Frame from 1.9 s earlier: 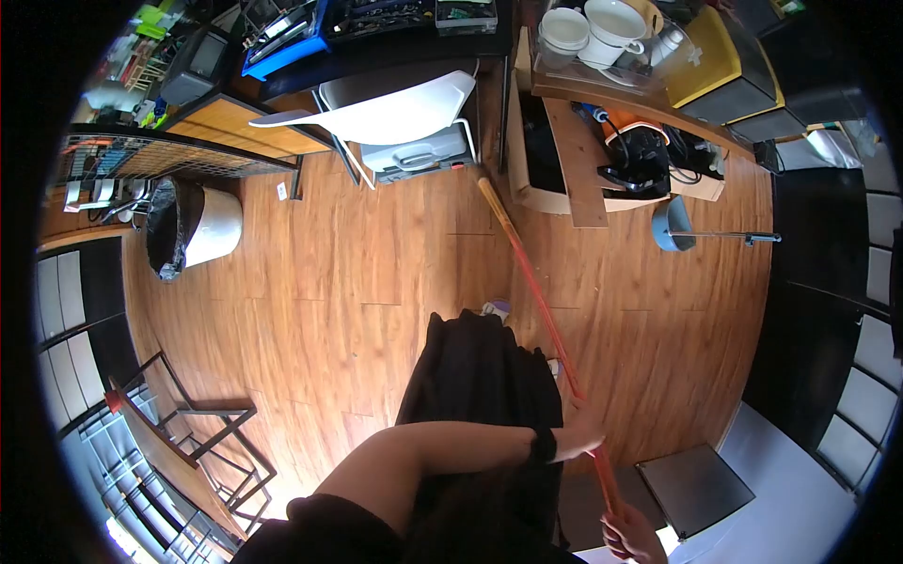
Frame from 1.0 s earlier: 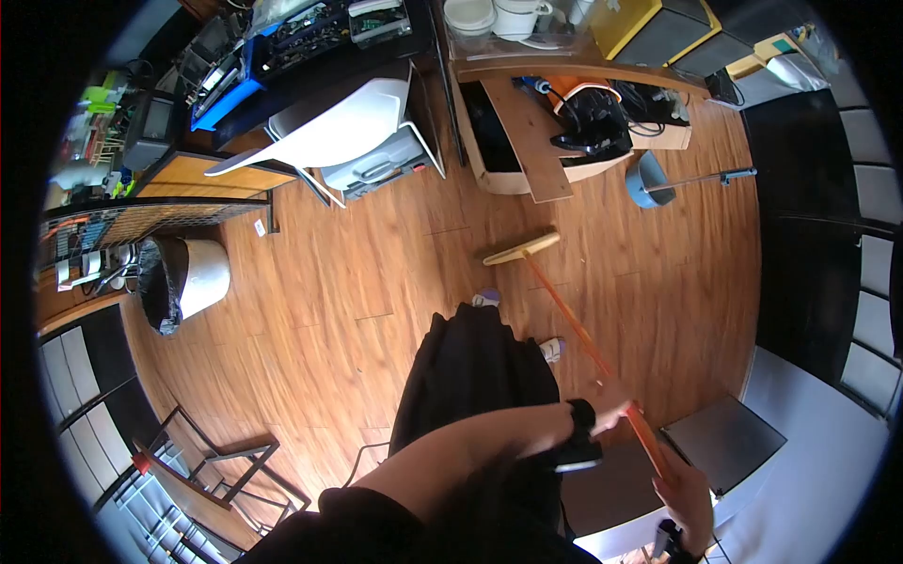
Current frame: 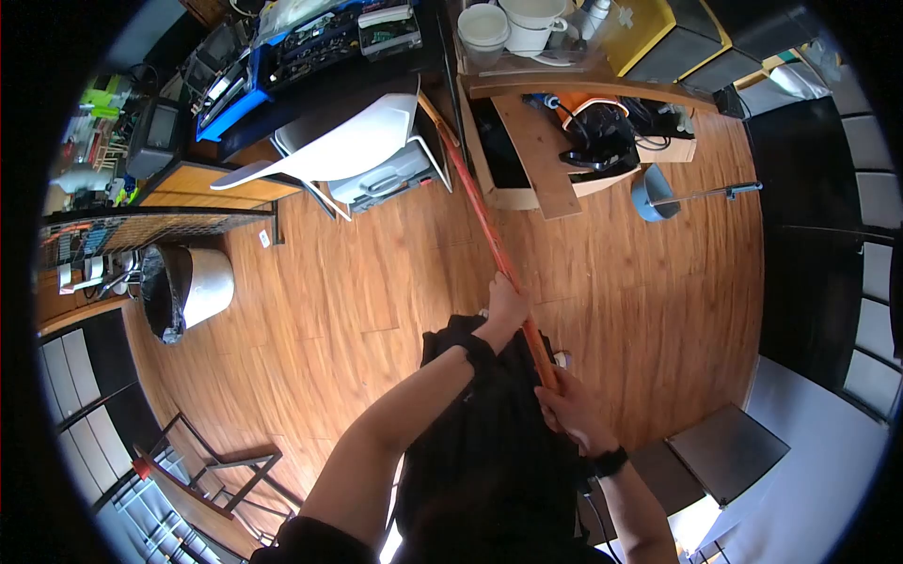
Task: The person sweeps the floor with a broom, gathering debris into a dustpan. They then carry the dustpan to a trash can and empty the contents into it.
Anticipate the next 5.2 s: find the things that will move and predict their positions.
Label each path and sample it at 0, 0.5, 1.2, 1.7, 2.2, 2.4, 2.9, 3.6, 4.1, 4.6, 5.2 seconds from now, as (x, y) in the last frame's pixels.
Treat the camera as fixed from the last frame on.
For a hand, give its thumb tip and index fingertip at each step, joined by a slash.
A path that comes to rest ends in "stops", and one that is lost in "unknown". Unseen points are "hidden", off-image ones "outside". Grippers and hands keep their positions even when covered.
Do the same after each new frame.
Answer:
broom with orange handle: (478, 207) (464, 169) (535, 306) (595, 331) (682, 368) (696, 384) (645, 375) (736, 413) (722, 320) (780, 295) (769, 304)
left hand: (522, 289)/(510, 283) (494, 233)/(481, 223) (592, 419)/(574, 408) (607, 358)/(611, 362) (672, 402)/(673, 404) (696, 429)/(695, 432) (622, 370)/(622, 369) (729, 436)/(730, 435) (699, 333)/(701, 331) (764, 326)/(762, 327) (742, 335)/(742, 338)
right hand: (541, 391)/(540, 374) (510, 304)/(509, 298) (623, 503)/(615, 488) (664, 437)/(662, 424) (708, 474)/(710, 462) (721, 502)/(728, 484) (707, 440)/(709, 441) (767, 495)/(761, 502) (750, 394)/(749, 397) (813, 364)/(811, 369) (814, 364)/(814, 363)

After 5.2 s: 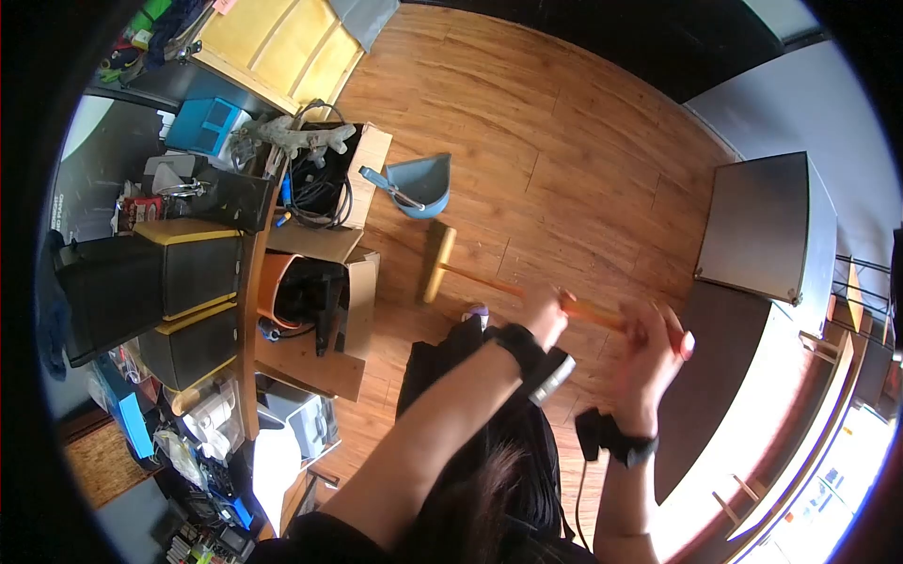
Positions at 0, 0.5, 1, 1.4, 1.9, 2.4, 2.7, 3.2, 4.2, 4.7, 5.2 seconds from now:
broom with orange handle: (508, 288) (518, 336) (590, 359) (619, 389) (572, 286) (469, 106) (403, 79) (524, 147) (488, 255) (629, 338) (664, 328)
blue long-handled dustpan: (412, 188) (412, 188) (412, 188) (412, 188) (412, 188) (414, 184) (413, 195) (429, 253) (426, 362) (438, 368) (460, 353)
left hand: (556, 296)/(559, 297) (562, 337)/(565, 340) (601, 366)/(602, 365) (632, 402)/(633, 404) (535, 252)/(516, 238) (379, 176)/(387, 179) (385, 228)/(390, 228) (398, 350)/(403, 346) (429, 486)/(432, 481) (463, 488)/(470, 487) (459, 474)/(464, 470)
right hand: (648, 311)/(643, 319) (661, 400)/(661, 405) (680, 425)/(675, 434) (706, 526)/(705, 496) (659, 452)/(663, 450) (565, 212)/(573, 210) (465, 113)/(476, 116) (639, 223)/(643, 228) (558, 304)/(572, 306) (699, 400)/(704, 397) (714, 407)/(716, 411)

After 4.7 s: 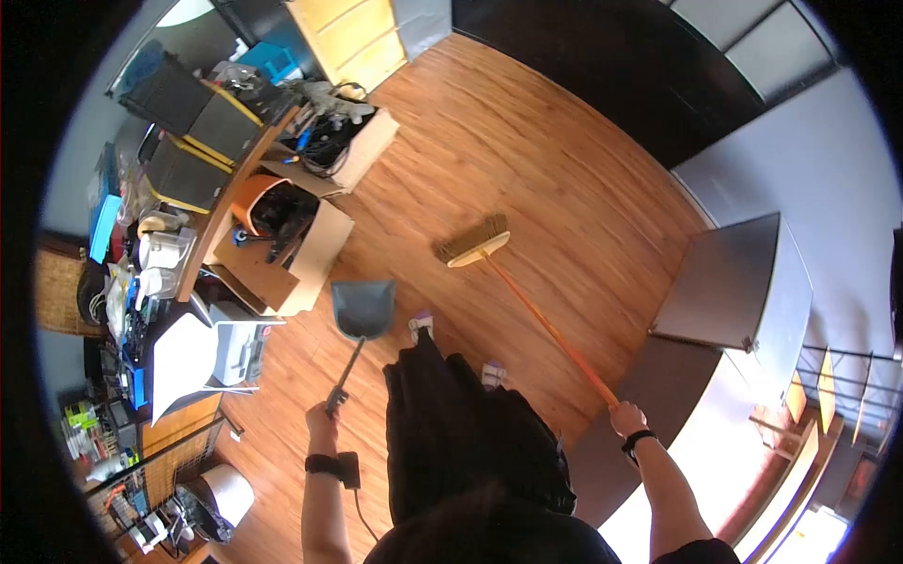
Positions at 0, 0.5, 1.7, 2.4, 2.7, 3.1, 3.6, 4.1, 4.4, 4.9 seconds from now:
broom with orange handle: (540, 319) (577, 312) (565, 337) (496, 373) (473, 385) (493, 373) (442, 400) (464, 351) (452, 376) (479, 386)
blue long-handled dustpan: (361, 321) (391, 327) (406, 302) (403, 296) (401, 297) (401, 300) (403, 300) (399, 300) (399, 300) (404, 295)
left hand: (325, 403)/(332, 404) (336, 412)/(342, 410) (334, 325)/(335, 328) (336, 300)/(340, 302) (341, 310)/(347, 312) (354, 302)/(357, 303) (361, 303)/(362, 300) (348, 298)/(355, 302) (349, 296)/(357, 302) (361, 296)/(364, 298)
right hand: (613, 406)/(621, 408) (631, 420)/(635, 429) (559, 457)/(560, 466) (458, 483)/(459, 483) (420, 504)/(426, 509) (437, 460)/(444, 460) (389, 520)/(395, 522) (437, 464)/(444, 463) (456, 510)/(463, 505) (424, 479)/(427, 483)

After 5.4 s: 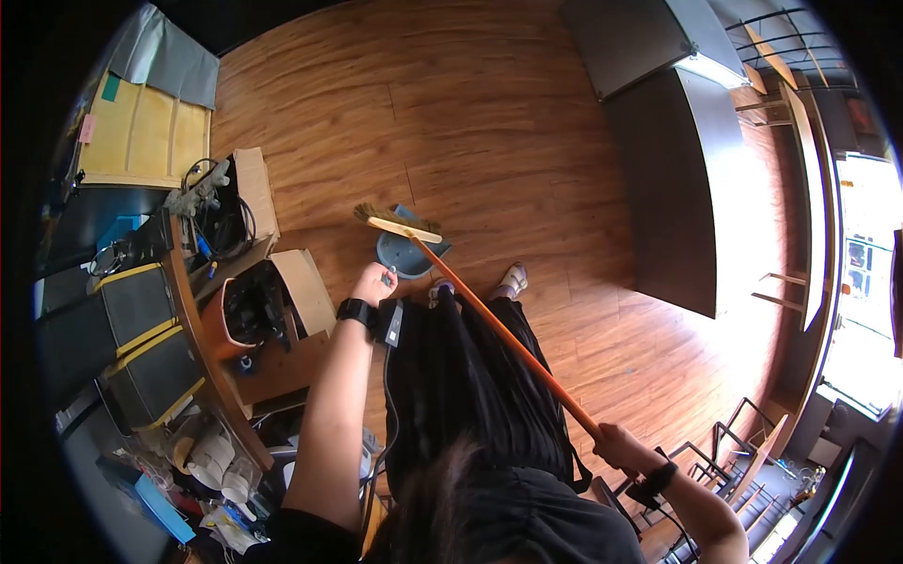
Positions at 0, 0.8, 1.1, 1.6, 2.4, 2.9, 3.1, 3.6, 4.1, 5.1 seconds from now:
broom with orange handle: (488, 316) (479, 331) (537, 287) (504, 342) (623, 254) (566, 365) (549, 430) (548, 382) (512, 372) (606, 278)
blue long-handled dustpan: (405, 251) (401, 269) (401, 276) (405, 283) (439, 341) (465, 395) (462, 399) (442, 429) (436, 437) (444, 338)
left hand: (384, 268)/(389, 265) (374, 306)/(380, 302) (367, 315)/(370, 315) (366, 313)/(373, 312) (408, 419)/(413, 414) (455, 436)/(455, 434) (450, 431)/(448, 432) (449, 469)/(448, 465) (445, 472)/(441, 475) (440, 435)/(445, 430)
right hand: (594, 446)/(599, 443) (596, 462)/(602, 459) (598, 432)/(604, 430) (586, 461)/(592, 458) (645, 329)/(648, 333) (615, 443)/(620, 437) (618, 496)/(623, 494) (615, 443)/(619, 441) (576, 427)/(582, 428) (689, 386)/(691, 381)

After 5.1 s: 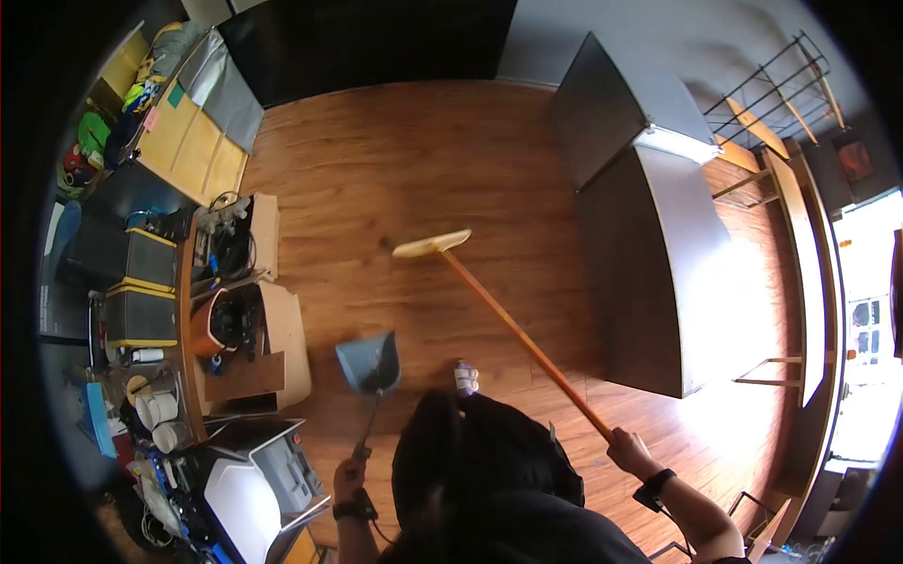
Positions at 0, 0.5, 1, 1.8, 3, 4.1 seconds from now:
broom with orange handle: (514, 326) (493, 178) (399, 97) (278, 61) (267, 75) (303, 55)
blue long-handled dustpan: (371, 372) (337, 248) (309, 162) (263, 115) (265, 131) (290, 135)
left hand: (349, 460)/(355, 456) (325, 336)/(337, 331) (299, 213)/(307, 211) (271, 127)/(274, 128) (283, 133)/(283, 133) (329, 128)/(330, 126)
right hand: (613, 446)/(615, 441) (579, 265)/(582, 267) (488, 108)/(488, 105) (316, 44)/(319, 42) (318, 20)/(320, 19) outside

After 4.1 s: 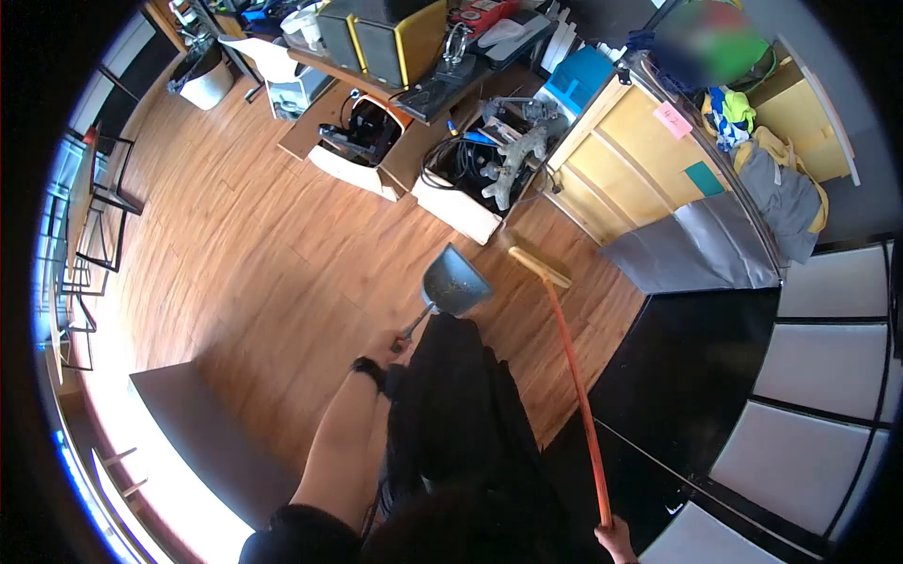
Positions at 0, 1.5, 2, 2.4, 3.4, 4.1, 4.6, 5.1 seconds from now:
broom with orange handle: (578, 381) (300, 331) (233, 236) (200, 175) (182, 98) (194, 82) (186, 70) (179, 58)
blue long-handled dustpan: (447, 289) (248, 337) (171, 301) (133, 268) (113, 81) (156, 60) (148, 62) (139, 64)
left hand: (404, 335)/(403, 338) (243, 406)/(247, 406) (184, 377)/(188, 371) (139, 319)/(142, 315) (112, 106)/(113, 105) (145, 102)/(146, 95) unknown
right hand: (599, 528)/(602, 524) (386, 497)/(387, 493) (287, 292)/(288, 288) (229, 197)/(232, 193) (196, 97)/(201, 96) (201, 80)/(204, 78) unknown

